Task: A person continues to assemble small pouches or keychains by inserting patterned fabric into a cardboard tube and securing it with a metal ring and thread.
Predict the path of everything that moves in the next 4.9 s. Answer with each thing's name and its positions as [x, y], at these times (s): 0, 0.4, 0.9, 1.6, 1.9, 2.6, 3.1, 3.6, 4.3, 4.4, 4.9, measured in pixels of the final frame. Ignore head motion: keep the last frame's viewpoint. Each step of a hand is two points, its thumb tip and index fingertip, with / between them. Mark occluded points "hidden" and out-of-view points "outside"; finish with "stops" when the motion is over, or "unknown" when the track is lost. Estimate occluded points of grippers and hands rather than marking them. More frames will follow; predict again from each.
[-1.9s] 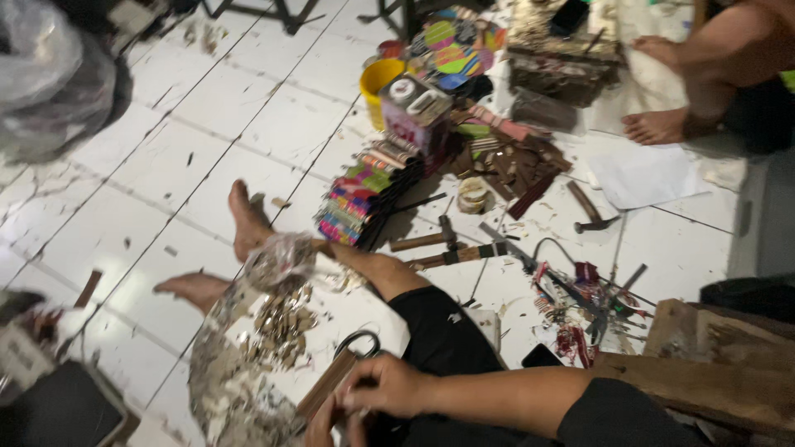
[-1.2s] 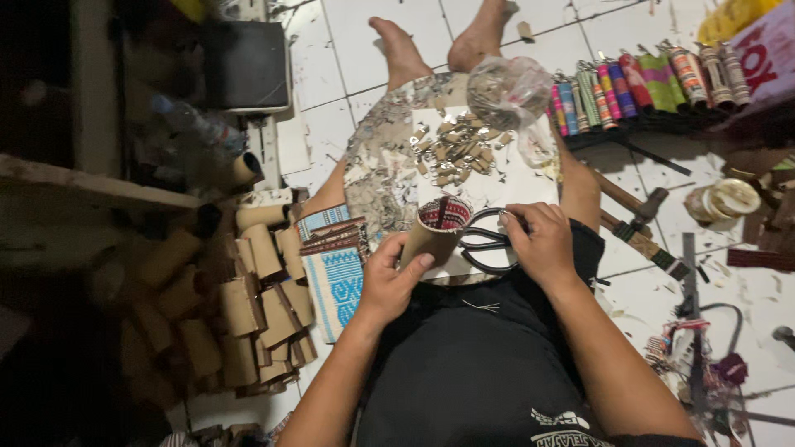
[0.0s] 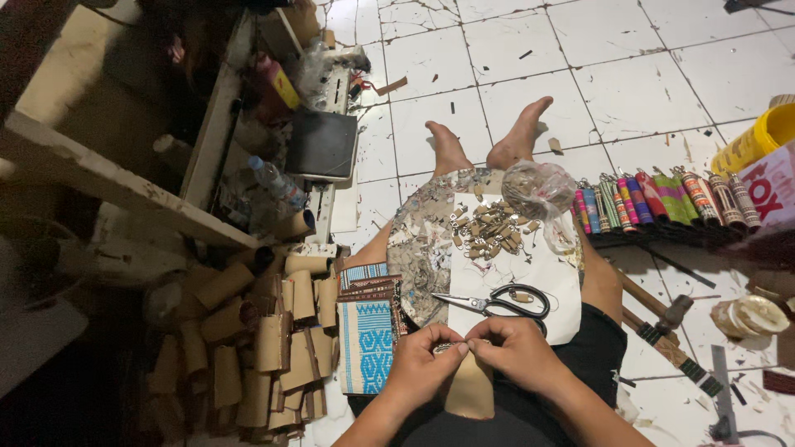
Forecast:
tan pouch with patterned fabric lining: [470, 386] [471, 384] [467, 379] [470, 380] [472, 381] [473, 368] [473, 375] [475, 371] [480, 382] [479, 384] [479, 376]
metal zipper slider with tan pull tab: [522, 297] [522, 297] [522, 297] [522, 297] [522, 297] hidden hidden [518, 314] [490, 339] [492, 337] [497, 326]
left hand: [463, 347]/[460, 346] [464, 353]/[464, 347] [433, 321]/[445, 336] [467, 353]/[469, 339] [465, 349]/[468, 340] [464, 344]/[462, 327] [473, 357]/[467, 332] [475, 341]/[475, 333] [478, 359]/[478, 345] [478, 357]/[478, 344] [474, 354]/[477, 343]
right hand: [474, 343]/[469, 345] [481, 348]/[478, 350] [482, 354]/[476, 343] [483, 352]/[478, 349] [476, 347]/[474, 346] [522, 298]/[523, 293] [524, 302]/[531, 301] [515, 321]/[515, 307] [492, 345]/[490, 335] [493, 348]/[491, 336] [499, 323]/[500, 308]

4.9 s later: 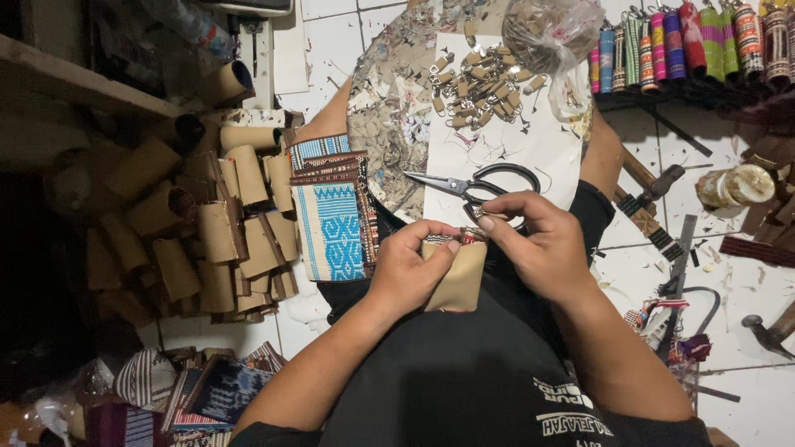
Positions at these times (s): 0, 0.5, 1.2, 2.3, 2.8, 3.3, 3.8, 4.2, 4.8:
metal zipper slider with tan pull tab: [482, 223] [471, 237] hidden [471, 240] [457, 235] [463, 233] [463, 232] [452, 237] [457, 238]
left hand: [452, 252]/[456, 240] [458, 250]/[459, 238] [460, 249]/[461, 237] [449, 240]/[454, 233] [443, 233]/[446, 227] [444, 234]/[446, 230] [442, 234]/[446, 230] [437, 232]/[442, 229] [443, 246]/[447, 241]
right hand: [484, 219]/[488, 202] [474, 244]/[470, 232] [470, 247]/[463, 241] [471, 250]/[471, 219] [472, 253]/[465, 236] [457, 268]/[473, 246] [459, 274]/[477, 259] [456, 263]/[467, 261] [475, 239]/[463, 229]

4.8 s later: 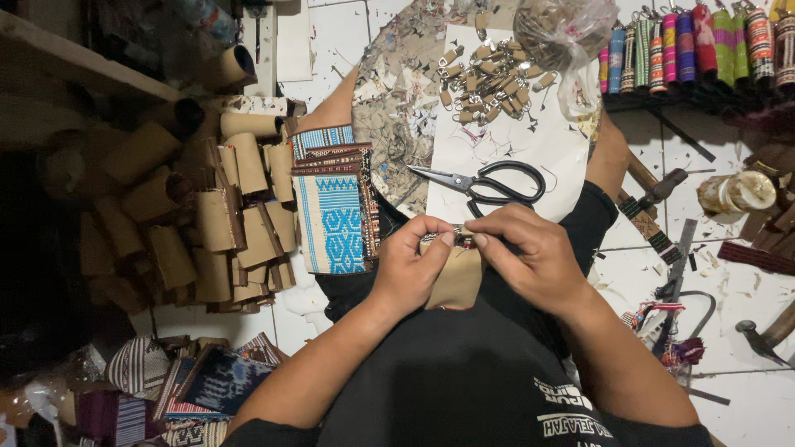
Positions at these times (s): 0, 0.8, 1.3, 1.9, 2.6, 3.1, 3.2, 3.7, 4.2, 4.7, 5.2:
metal zipper slider with tan pull tab: [463, 232] [458, 242] [461, 249] [475, 236] [479, 239] [480, 239] [480, 239] [479, 241] [473, 247] stops
left hand: [446, 241]/[451, 235] [443, 237]/[447, 232] [450, 243]/[452, 236] [457, 252]/[458, 233] [458, 250]/[454, 221] [459, 252]/[451, 225] [459, 251]/[452, 226] [460, 251]/[452, 224] [458, 244]/[463, 230] [450, 242]/[459, 233] [462, 239]/[462, 228]
right hand: [480, 234]/[468, 224] [472, 248]/[461, 244] [472, 262]/[468, 247] [479, 244]/[474, 229] [477, 246]/[476, 234] [473, 246]/[473, 237] [472, 246]/[471, 239] [475, 247]/[471, 240] [471, 251]/[462, 245] [472, 257]/[465, 232] [469, 253]/[471, 250]

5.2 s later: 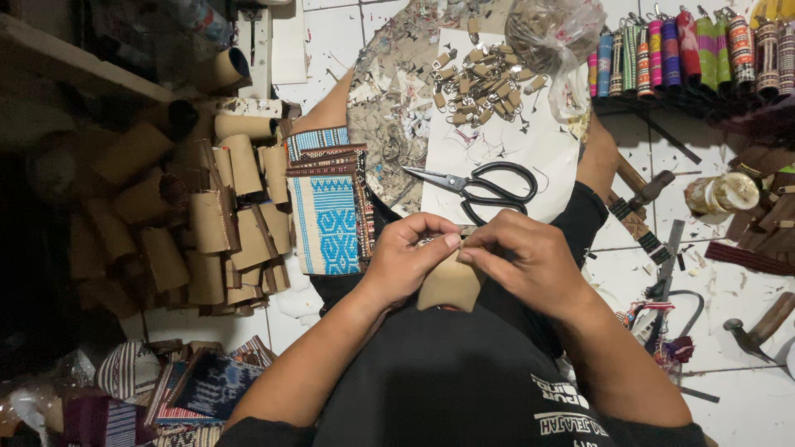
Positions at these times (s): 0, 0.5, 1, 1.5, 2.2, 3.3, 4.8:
left hand: [456, 237]/[456, 226] [453, 237]/[453, 226] [457, 240]/[454, 229] [450, 240]/[449, 231] [444, 237]/[459, 233] [452, 245]/[459, 234] [451, 253]/[455, 229]
right hand: [464, 250]/[465, 247] [485, 266]/[481, 265] [477, 263]/[472, 240] [470, 268]/[468, 246] [467, 274]/[459, 250] [469, 273]/[463, 263] [461, 251]/[472, 225]

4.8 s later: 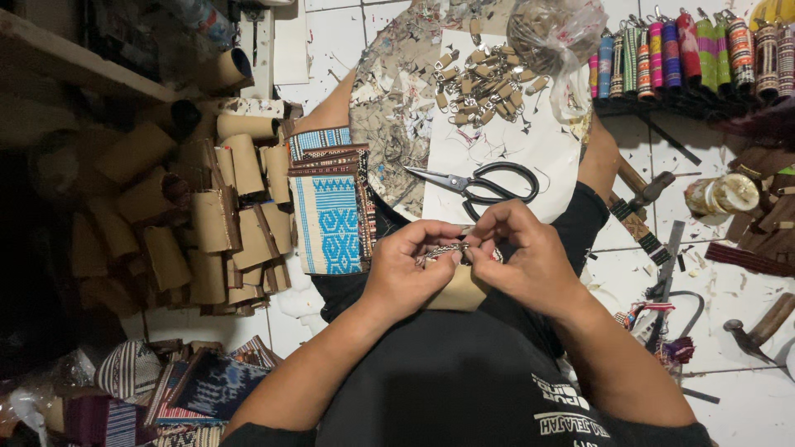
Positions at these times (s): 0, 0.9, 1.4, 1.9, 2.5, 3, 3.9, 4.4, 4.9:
metal zipper slider with tan pull tab: [470, 248] [468, 250] [468, 255] [461, 255] [449, 251] [450, 251] [460, 260] stops
left hand: [455, 254]/[460, 231] [457, 250]/[463, 235] [455, 254]/[459, 241] [445, 253]/[451, 242] [434, 248]/[439, 237] [437, 250]/[443, 238] [446, 254]/[455, 245] [447, 258]/[458, 249] [445, 263]/[451, 234]
right hand: [466, 253]/[477, 227] [476, 245]/[483, 226] [478, 254]/[484, 229] [475, 252]/[467, 252] [460, 251]/[456, 236] [463, 252]/[464, 239] [460, 268]/[457, 238] [463, 270]/[465, 239] [466, 268]/[467, 242]

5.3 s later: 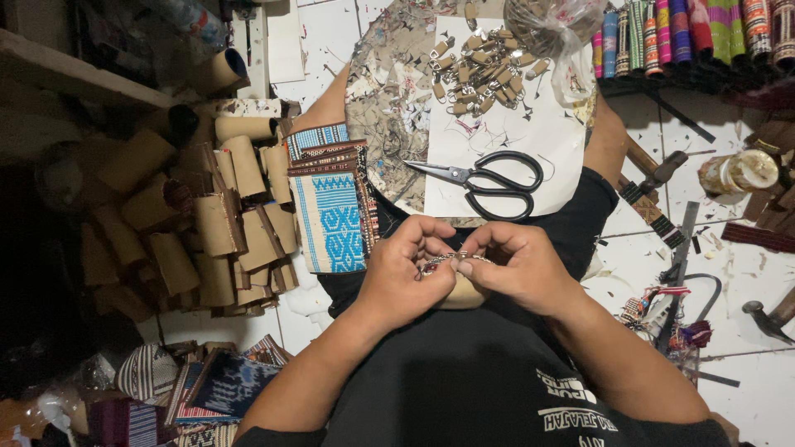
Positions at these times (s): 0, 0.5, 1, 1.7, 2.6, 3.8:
left hand: [447, 263]/[449, 233] [453, 257]/[460, 242] [456, 257]/[463, 246] [456, 259]/[463, 252] [453, 259]/[462, 252] [457, 261]/[456, 247]
right hand: [463, 270]/[463, 254] [472, 259]/[469, 251] [475, 256]/[473, 259] [477, 259]/[476, 265] [474, 258]/[471, 264] [473, 264]/[472, 266]

